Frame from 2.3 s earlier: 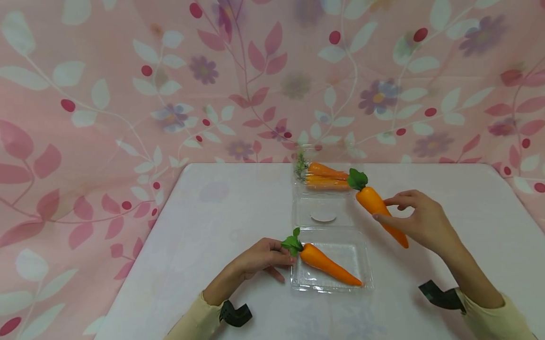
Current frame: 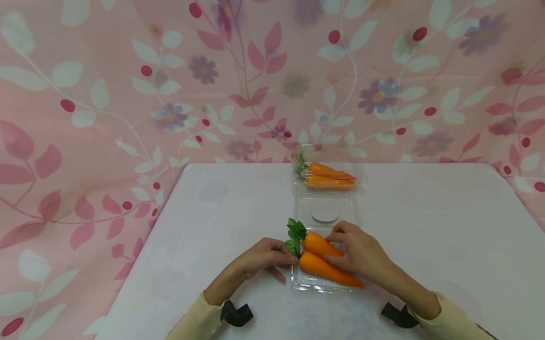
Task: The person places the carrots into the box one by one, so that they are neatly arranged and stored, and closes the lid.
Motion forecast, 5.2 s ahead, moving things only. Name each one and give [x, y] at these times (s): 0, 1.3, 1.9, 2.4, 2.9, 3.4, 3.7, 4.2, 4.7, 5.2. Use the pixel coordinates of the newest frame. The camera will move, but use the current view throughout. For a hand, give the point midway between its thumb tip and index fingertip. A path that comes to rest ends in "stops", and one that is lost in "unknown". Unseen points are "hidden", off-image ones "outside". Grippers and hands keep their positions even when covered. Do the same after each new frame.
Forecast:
orange toy carrot with green leaves: [324, 246] [327, 251] [327, 252] [327, 252] [329, 255] [329, 262] [328, 254] [327, 244] stops
orange toy carrot with green leaves: [324, 268] [324, 268] [324, 268] [324, 268] [330, 274] [329, 281] [330, 274] [327, 263] [328, 260] [325, 257]
clear plastic clamshell box with label: [330, 259] [330, 259] [330, 259] [332, 259] [333, 263] [333, 270] [333, 262] [331, 252] [332, 249] [331, 246]
left hand: [291, 265] [292, 224] [294, 224] [294, 228] [295, 232] [295, 237] [295, 230] [292, 217] stops
right hand: [325, 254] [326, 256] [351, 229] [361, 231] [362, 237] [362, 241] [362, 236] [360, 227] [362, 223] [363, 224]

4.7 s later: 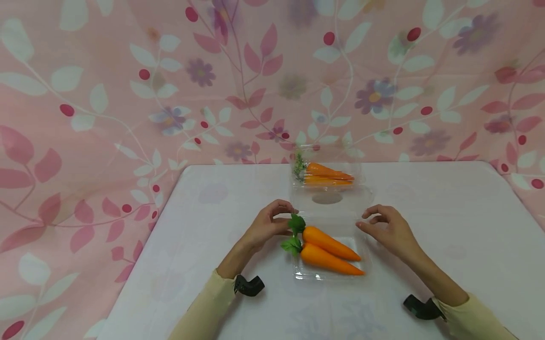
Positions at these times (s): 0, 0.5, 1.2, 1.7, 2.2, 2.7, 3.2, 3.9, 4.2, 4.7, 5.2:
orange toy carrot with green leaves: [326, 243] [325, 241] [324, 240] [324, 240] [324, 240] [324, 240] [324, 237] [322, 236] [323, 235] [323, 234] [322, 230]
orange toy carrot with green leaves: [326, 260] [323, 257] [322, 256] [322, 256] [322, 256] [322, 256] [322, 254] [322, 252] [321, 251] [321, 249] [320, 246]
clear plastic clamshell box with label: [330, 248] [329, 245] [328, 246] [327, 246] [329, 245] [328, 244] [329, 244] [328, 243] [328, 241] [328, 241] [327, 237]
left hand: [292, 217] [288, 215] [282, 237] [287, 244] [291, 255] [290, 259] [291, 262] [294, 267] [294, 266] [292, 264] [293, 260]
right hand: [360, 223] [361, 223] [362, 229] [363, 229] [361, 234] [369, 238] [367, 266] [365, 270] [366, 270] [367, 268] [364, 265]

